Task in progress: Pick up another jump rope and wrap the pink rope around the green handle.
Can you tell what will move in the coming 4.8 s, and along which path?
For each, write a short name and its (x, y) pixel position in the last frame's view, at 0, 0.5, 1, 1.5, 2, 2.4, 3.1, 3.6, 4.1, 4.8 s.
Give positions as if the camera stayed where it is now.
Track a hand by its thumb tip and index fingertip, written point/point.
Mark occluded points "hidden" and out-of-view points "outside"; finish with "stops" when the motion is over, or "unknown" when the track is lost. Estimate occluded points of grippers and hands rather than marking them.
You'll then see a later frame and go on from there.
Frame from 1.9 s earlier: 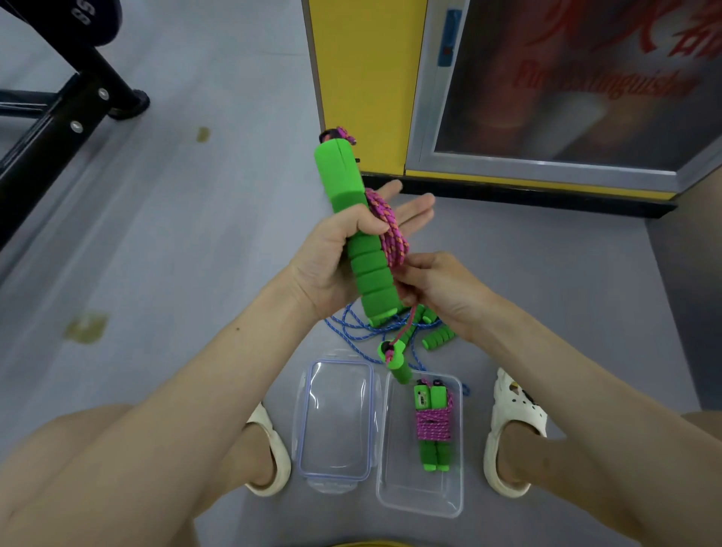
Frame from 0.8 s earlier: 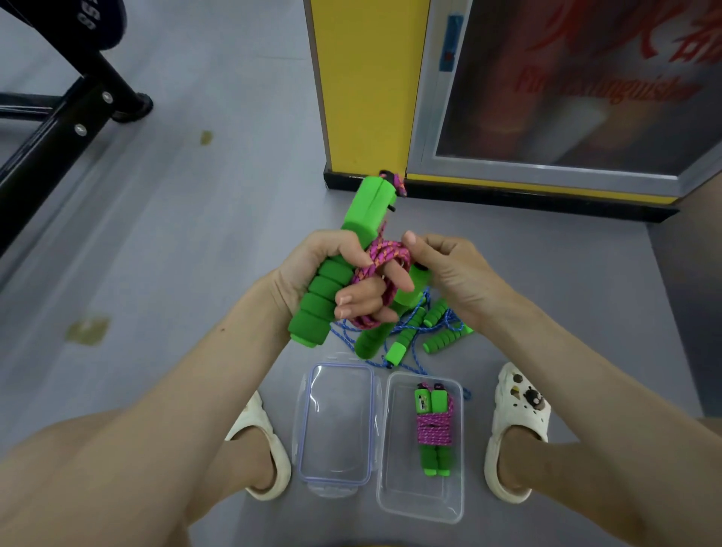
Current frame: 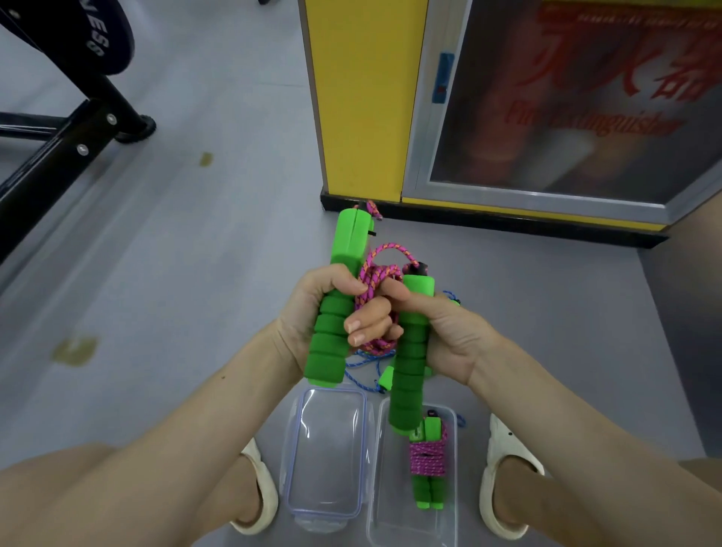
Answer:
pink jump rope with green handles: (375, 307) (427, 312) (418, 323) (439, 316) (444, 306) (433, 322) (443, 313) (434, 323) (430, 318) (435, 328)
left hand: (377, 295)/(415, 304) (391, 310)/(389, 310) (406, 298)/(408, 312) (436, 352)/(427, 349) (423, 327)/(410, 321) (425, 334)/(419, 340) (410, 352)/(402, 351) (431, 338)/(419, 346) (426, 329)/(415, 333) (431, 286)/(417, 298)
right hand: (383, 299)/(372, 294) (436, 303)/(450, 292) (433, 266)/(431, 278) (441, 265)/(439, 246) (432, 259)/(447, 248) (419, 277)/(432, 267) (432, 265)/(449, 259) (425, 270)/(437, 263) (427, 262)/(433, 256) (427, 253)/(415, 255)

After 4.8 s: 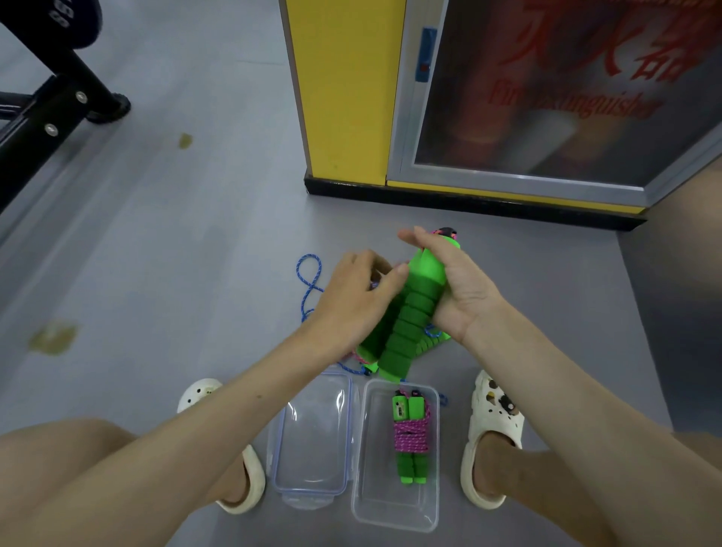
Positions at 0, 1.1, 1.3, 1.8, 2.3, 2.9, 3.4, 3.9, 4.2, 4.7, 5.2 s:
pink jump rope with green handles: (412, 307) (403, 306) (394, 316) (391, 317) (417, 289) (411, 287) (402, 296) (434, 298) (415, 309) (396, 305) (399, 312)
left hand: (408, 266)/(394, 277) (431, 315)/(414, 320) (427, 327)/(408, 334) (411, 325)/(399, 334) (393, 319)/(385, 317) (389, 324)/(387, 320) (410, 345)/(395, 342) (444, 347)/(423, 327) (402, 276)/(390, 291) (404, 282)/(408, 282) (426, 329)/(423, 310)
right hand: (404, 232)/(393, 235) (403, 245)/(409, 260) (389, 254)/(392, 267) (377, 261)/(379, 276) (423, 231)/(423, 240) (413, 235)/(419, 241) (402, 234)/(404, 242) (448, 205)/(447, 249) (436, 215)/(432, 265) (420, 243)/(407, 242) (407, 240)/(401, 242)

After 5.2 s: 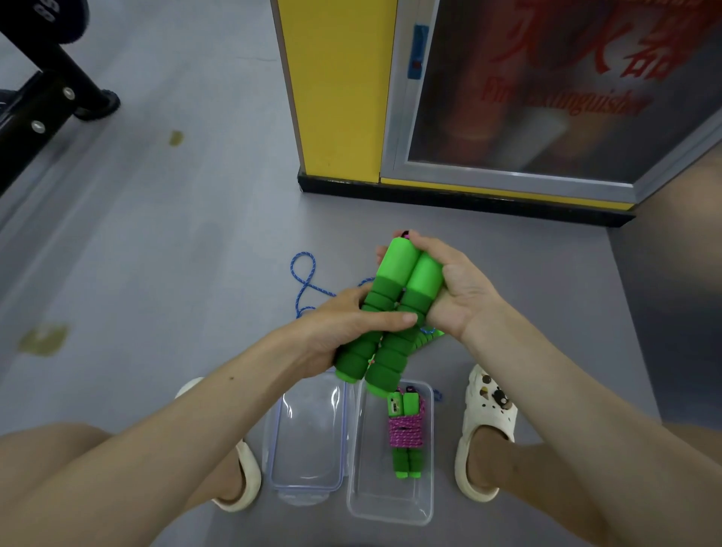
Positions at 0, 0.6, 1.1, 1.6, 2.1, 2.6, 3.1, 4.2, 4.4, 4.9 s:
pink jump rope with green handles: (393, 309) (364, 288) (359, 297) (346, 270) (348, 272) (341, 263) (351, 253) (352, 239) (359, 248) (388, 268)
left hand: (419, 325)/(416, 307) (385, 303)/(391, 298) (378, 307)/(388, 309) (358, 269)/(375, 276) (363, 273)/(380, 276) (359, 259)/(372, 265) (371, 255)/(380, 253) (360, 255)/(339, 249) (342, 262)/(338, 229) (413, 283)/(381, 241)
right hand: (400, 237)/(394, 240) (417, 256)/(410, 234) (396, 275)/(400, 279) (400, 245)/(384, 235) (399, 255)/(389, 242) (380, 252)/(383, 269) (427, 249)/(411, 245) (381, 257)/(366, 270) (363, 265)/(363, 292) (388, 247)/(394, 269)

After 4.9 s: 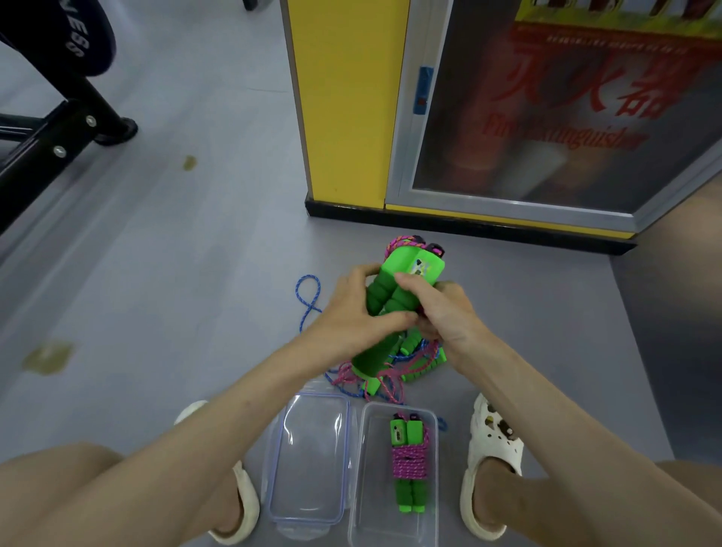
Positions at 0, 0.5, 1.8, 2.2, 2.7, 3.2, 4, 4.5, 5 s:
pink jump rope with green handles: (395, 295) (388, 301) (367, 267) (377, 274) (398, 281) (374, 285) (365, 270) (381, 279) (393, 288)
left hand: (420, 312)/(388, 269) (397, 311)/(404, 319) (365, 297)/(345, 277) (325, 328)/(338, 281) (400, 297)/(368, 277) (382, 311)/(380, 303) (349, 292)/(337, 271) (325, 316)/(347, 279) (379, 281)/(365, 267)
right hand: (395, 275)/(401, 297) (395, 264)/(396, 298) (386, 287)/(388, 308) (380, 288)/(376, 306) (413, 259)/(407, 288) (399, 264)/(387, 294) (388, 298)/(381, 313) (382, 281)/(376, 306) (410, 262)/(408, 295)

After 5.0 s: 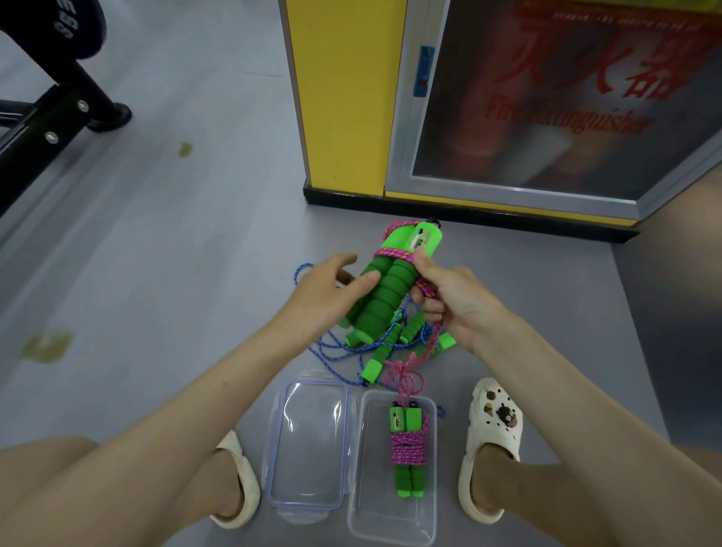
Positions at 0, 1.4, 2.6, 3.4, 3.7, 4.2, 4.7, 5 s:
pink jump rope with green handles: (391, 274) (371, 255) (379, 266) (365, 251) (373, 253) (384, 264) (392, 275) (382, 270)
left hand: (377, 267)/(363, 253) (339, 282)/(339, 250) (377, 299)/(378, 288) (355, 282)/(339, 255) (348, 283)/(339, 256) (319, 303)/(345, 250) (389, 277)/(375, 263) (381, 302)/(384, 293)
right hand: (409, 248)/(407, 282) (384, 282)/(376, 299) (392, 258)/(383, 288) (380, 289)/(388, 291) (390, 282)/(381, 297) (383, 285)/(373, 293) (407, 263)/(401, 292) (395, 263)/(378, 291)

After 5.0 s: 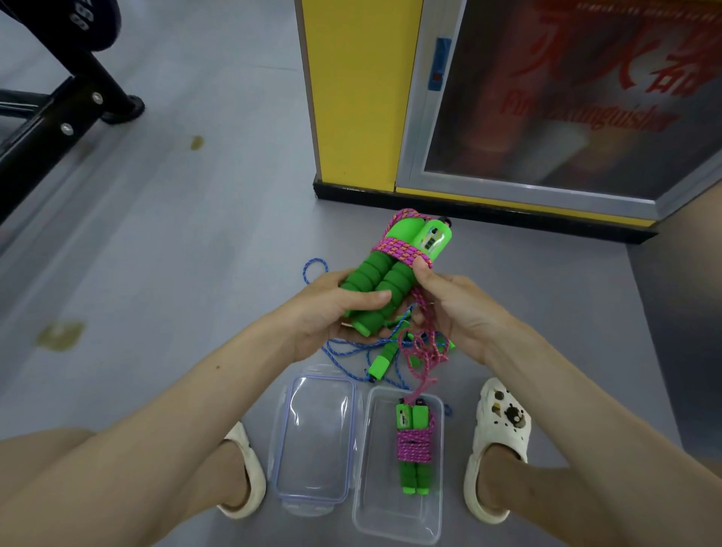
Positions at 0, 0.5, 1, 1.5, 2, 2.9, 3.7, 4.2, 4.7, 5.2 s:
pink jump rope with green handles: (394, 266) (373, 248) (390, 248) (389, 256) (403, 257) (378, 270) (358, 258) (363, 258) (373, 257) (391, 254)
left hand: (393, 298)/(395, 290) (368, 288)/(360, 260) (379, 282)/(367, 243) (328, 321)/(349, 266) (339, 287)/(370, 248) (386, 281)/(377, 266) (364, 268)/(357, 254) (368, 273)/(356, 246) (375, 274)/(355, 230) (365, 301)/(374, 235)
right hand: (408, 259)/(390, 288) (395, 293)/(399, 298) (410, 280)/(403, 296) (399, 291)/(393, 299) (395, 254)/(402, 298) (382, 286)/(385, 306) (387, 305)/(386, 274) (389, 289)/(388, 299) (374, 293)/(374, 312) (387, 296)/(385, 298)

